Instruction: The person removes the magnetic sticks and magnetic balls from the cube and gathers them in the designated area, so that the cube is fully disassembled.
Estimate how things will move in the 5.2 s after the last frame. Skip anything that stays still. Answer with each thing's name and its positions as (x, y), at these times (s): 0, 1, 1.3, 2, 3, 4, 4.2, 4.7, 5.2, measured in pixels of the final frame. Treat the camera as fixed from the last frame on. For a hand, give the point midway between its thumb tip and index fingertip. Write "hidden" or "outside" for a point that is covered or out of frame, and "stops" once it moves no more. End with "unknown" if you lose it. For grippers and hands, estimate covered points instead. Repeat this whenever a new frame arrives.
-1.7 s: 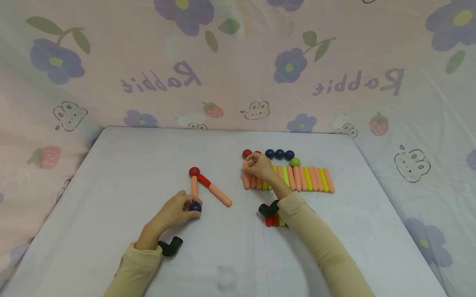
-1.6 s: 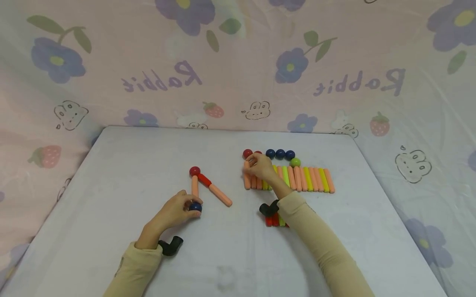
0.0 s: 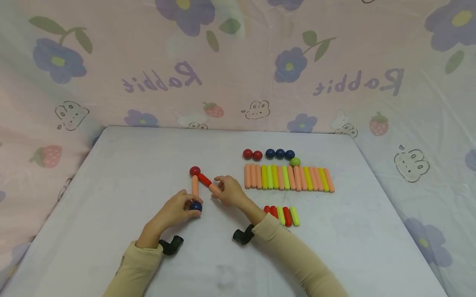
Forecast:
long peach magnetic stick: (217, 192) (217, 192) (222, 186) (239, 178) (241, 175) stops
long peach magnetic stick: (195, 187) (195, 187) (195, 187) (195, 187) (195, 187) (199, 189) (202, 190) stops
red magnetic ball: (195, 172) (195, 172) (195, 172) (195, 172) (195, 172) (201, 173) (204, 174) stops
right hand: (214, 188) (214, 188) (219, 183) (236, 169) (242, 166) (216, 180) stops

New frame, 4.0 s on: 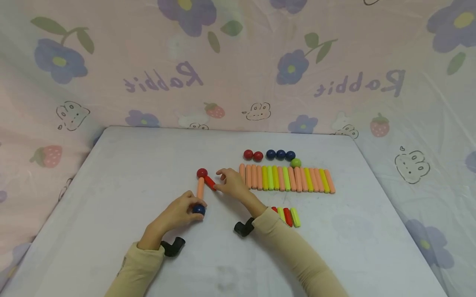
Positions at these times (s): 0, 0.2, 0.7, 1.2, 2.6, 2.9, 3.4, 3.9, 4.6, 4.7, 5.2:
short red magnetic stick: (210, 182) (212, 183) (213, 182) (214, 180) (234, 190) (249, 194) (277, 202) (297, 209) (301, 217) stops
dark blue magnetic ball: (199, 210) (200, 211) (201, 212) (202, 212) (202, 211) (201, 211) (202, 211) (201, 212) (206, 214) (209, 215) (225, 212)
long peach magnetic stick: (200, 190) (203, 191) (204, 191) (205, 192) (204, 192) (203, 192) (206, 191) (207, 192) (208, 193) (207, 194) (206, 200)
red magnetic ball: (202, 173) (205, 174) (207, 175) (208, 175) (206, 174) (205, 175) (210, 175) (212, 176) (210, 176) (206, 177) (191, 190)
left hand: (205, 215) (207, 216) (208, 217) (209, 217) (208, 217) (208, 217) (208, 216) (206, 215) (209, 218) (210, 218) (223, 217)
right hand: (217, 181) (215, 182) (213, 182) (217, 181) (233, 189) (247, 193) (277, 201) (297, 207) (300, 213) (298, 212) (240, 216)

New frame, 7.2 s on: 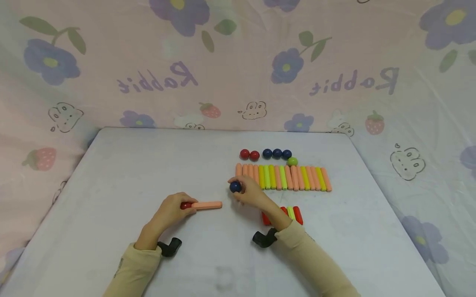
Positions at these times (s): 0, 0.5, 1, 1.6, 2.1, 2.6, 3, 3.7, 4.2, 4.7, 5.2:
dark blue magnetic ball: (236, 187) (233, 167) (236, 154) stops
long peach magnetic stick: (207, 205) (207, 206) (207, 206) (207, 206) (210, 204) (208, 205) (207, 206) (209, 206) (211, 201) (221, 196) (228, 179)
right hand: (233, 189) (232, 166) (235, 153) (235, 152) (233, 156) (209, 199) (205, 208) (205, 207) (207, 200) (215, 186) (228, 169)

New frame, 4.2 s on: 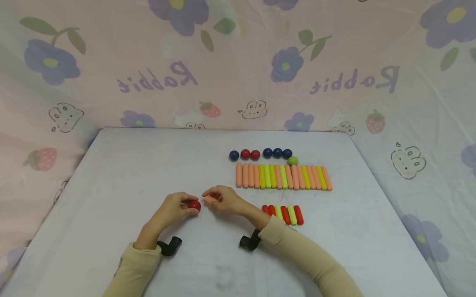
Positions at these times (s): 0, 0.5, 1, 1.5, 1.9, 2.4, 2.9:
long peach magnetic stick: (211, 200) (221, 196) (228, 179) (232, 175) stops
right hand: (207, 200) (215, 185) (228, 169) (233, 164) stops

